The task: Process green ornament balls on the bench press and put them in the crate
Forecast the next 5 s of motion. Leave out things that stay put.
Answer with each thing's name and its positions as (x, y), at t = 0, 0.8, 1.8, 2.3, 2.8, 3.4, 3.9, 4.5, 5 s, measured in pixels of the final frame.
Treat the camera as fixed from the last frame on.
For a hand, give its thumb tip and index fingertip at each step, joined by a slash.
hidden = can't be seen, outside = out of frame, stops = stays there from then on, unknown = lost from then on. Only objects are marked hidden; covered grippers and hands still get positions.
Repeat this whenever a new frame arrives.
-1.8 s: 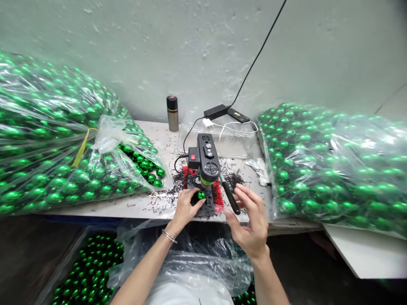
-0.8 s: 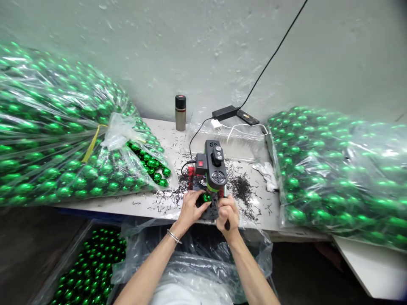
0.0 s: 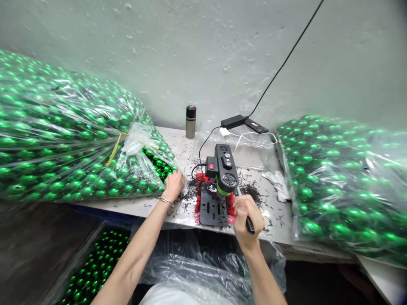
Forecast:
green ornament ball: hidden (209, 200) (215, 204) (212, 218) hidden hidden hidden hidden hidden
green ornament ball: (174, 187) (174, 187) (174, 187) (174, 187) (188, 194) (205, 202) (214, 204) stops
black press lever handle: (247, 219) (249, 219) (237, 226) (252, 216) (247, 221) (247, 223) (246, 223) (240, 226) (232, 227)
left hand: (181, 175)/(183, 177) (212, 203)/(210, 196) (216, 208)/(213, 199) (219, 229)/(213, 210) (176, 190)/(176, 185) (205, 194)/(205, 194) (215, 206)/(214, 197) stops
right hand: (240, 204)/(236, 217) (240, 201)/(235, 212) (234, 218)/(227, 221) (243, 201)/(238, 215) (240, 204)/(235, 217) (239, 205)/(234, 218) (239, 206)/(233, 217) (235, 214)/(229, 220) (228, 214)/(225, 221)

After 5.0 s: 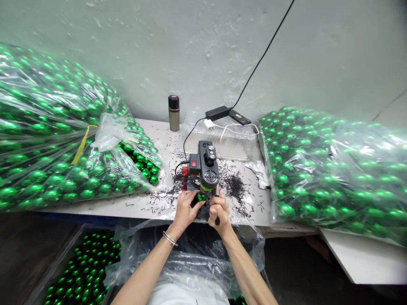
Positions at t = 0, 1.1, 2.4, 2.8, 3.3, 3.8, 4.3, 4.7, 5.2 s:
black press lever handle: (217, 216) (231, 209) (230, 212) (222, 215) (229, 214) (231, 212) (229, 213) (222, 216) (222, 217)
left hand: (203, 199)/(202, 191) (163, 180)/(162, 175) (204, 197)/(202, 190) (204, 198)/(202, 191) (201, 197)/(200, 188) (198, 196)/(198, 187) (202, 199)/(201, 191) stops
right hand: (213, 205)/(210, 211) (224, 194)/(220, 207) (223, 196)/(219, 208) (219, 204)/(214, 211) (222, 200)/(218, 210) (224, 196)/(219, 209) (222, 198)/(218, 211) (219, 208)/(213, 212) (219, 205)/(214, 212)

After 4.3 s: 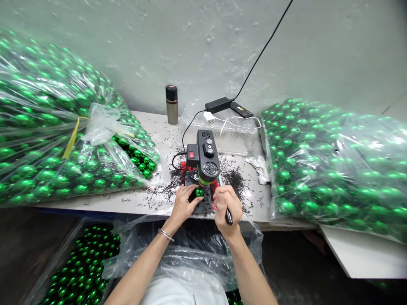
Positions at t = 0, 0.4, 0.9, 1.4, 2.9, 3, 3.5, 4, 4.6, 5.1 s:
green ornament ball: (199, 192) (199, 191) (199, 193) (180, 262) hidden hidden hidden hidden hidden hidden
black press lever handle: (227, 212) (220, 214) (219, 215) (229, 208) (227, 212) (226, 211) (225, 213) (220, 214) (224, 213) (229, 208)
left hand: (200, 195)/(199, 187) (201, 195)/(199, 188) (201, 195)/(200, 187) (177, 202)/(177, 188) (196, 196)/(196, 186) (197, 196)/(197, 186) (202, 196)/(200, 187) (203, 196)/(200, 187) (202, 195)/(200, 187) (146, 207)/(150, 192)
right hand: (220, 196)/(215, 209) (217, 206)/(210, 210) (216, 203)/(211, 210) (222, 191)/(217, 205) (219, 195)/(214, 207) (218, 196)/(215, 208) (218, 199)/(213, 208) (217, 206)/(210, 209) (220, 199)/(213, 208) (224, 193)/(218, 208)

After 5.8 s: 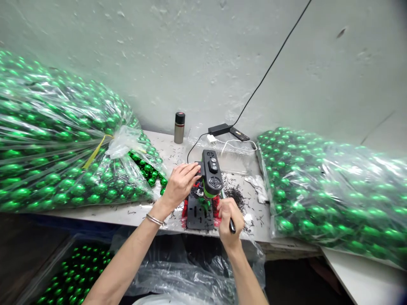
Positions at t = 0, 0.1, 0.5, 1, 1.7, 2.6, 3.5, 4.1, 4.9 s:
green ornament ball: (205, 204) (205, 204) (205, 204) (205, 204) (204, 205) (184, 207) (179, 210) (181, 214) (183, 216)
black press lever handle: (230, 221) (231, 220) (230, 219) (231, 221) (230, 220) (236, 212) stops
left hand: (199, 176)/(203, 167) (200, 176)/(204, 167) (201, 176)/(203, 167) (195, 180)/(200, 167) (208, 210)/(203, 198) (188, 211)/(186, 200) (177, 210)/(183, 207) (179, 214)/(184, 211) (182, 215)/(185, 213)
right hand: (225, 207)/(220, 219) (225, 207)/(220, 219) (225, 206)/(219, 218) (225, 206)/(219, 219) (226, 206)/(219, 218) (220, 205)/(229, 198) (204, 206)/(203, 205) (216, 203)/(214, 200) (229, 214)/(224, 204)

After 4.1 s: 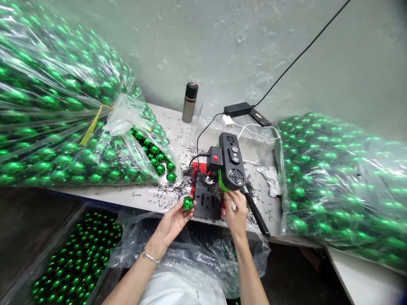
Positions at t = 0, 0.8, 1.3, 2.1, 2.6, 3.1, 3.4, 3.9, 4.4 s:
green ornament ball: (188, 203) (190, 205) (190, 204) (207, 221) hidden hidden hidden hidden hidden
green ornament ball: (171, 177) (171, 177) (171, 177) (171, 177) (172, 177) (174, 178) (183, 197) (179, 203) (179, 205)
left hand: (185, 201)/(191, 199) (188, 203)/(192, 201) (187, 202)/(192, 201) (206, 220)/(209, 210) (179, 183)/(178, 177) (182, 183)/(178, 171) (185, 198)/(184, 186) (178, 205)/(180, 194) (176, 205)/(180, 195)
right hand: (227, 195)/(224, 190) (237, 205)/(233, 194) (235, 205)/(229, 195) (208, 231)/(210, 213) unknown

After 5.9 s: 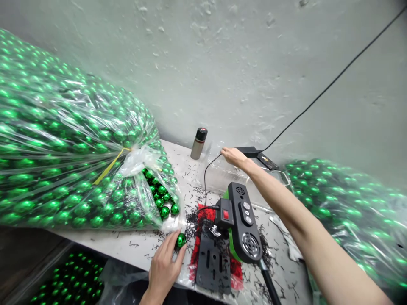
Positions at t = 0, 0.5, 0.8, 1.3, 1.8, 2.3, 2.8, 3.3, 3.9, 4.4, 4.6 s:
green ornament ball: (181, 241) (181, 240) (181, 242) (180, 240) (177, 253) (194, 299) (191, 289) (183, 276) (182, 270) (196, 259) (206, 257)
black power adapter with cable: (247, 152) (254, 150) stops
left hand: (185, 245)/(180, 232) (183, 249)/(179, 234) (183, 248)/(178, 234) (181, 246)/(179, 232) (177, 255)/(177, 238) outside/(198, 277) (193, 292)/(194, 266) (186, 277)/(183, 265) (181, 268)/(183, 263) (198, 260)/(195, 248) (210, 260)/(206, 246)

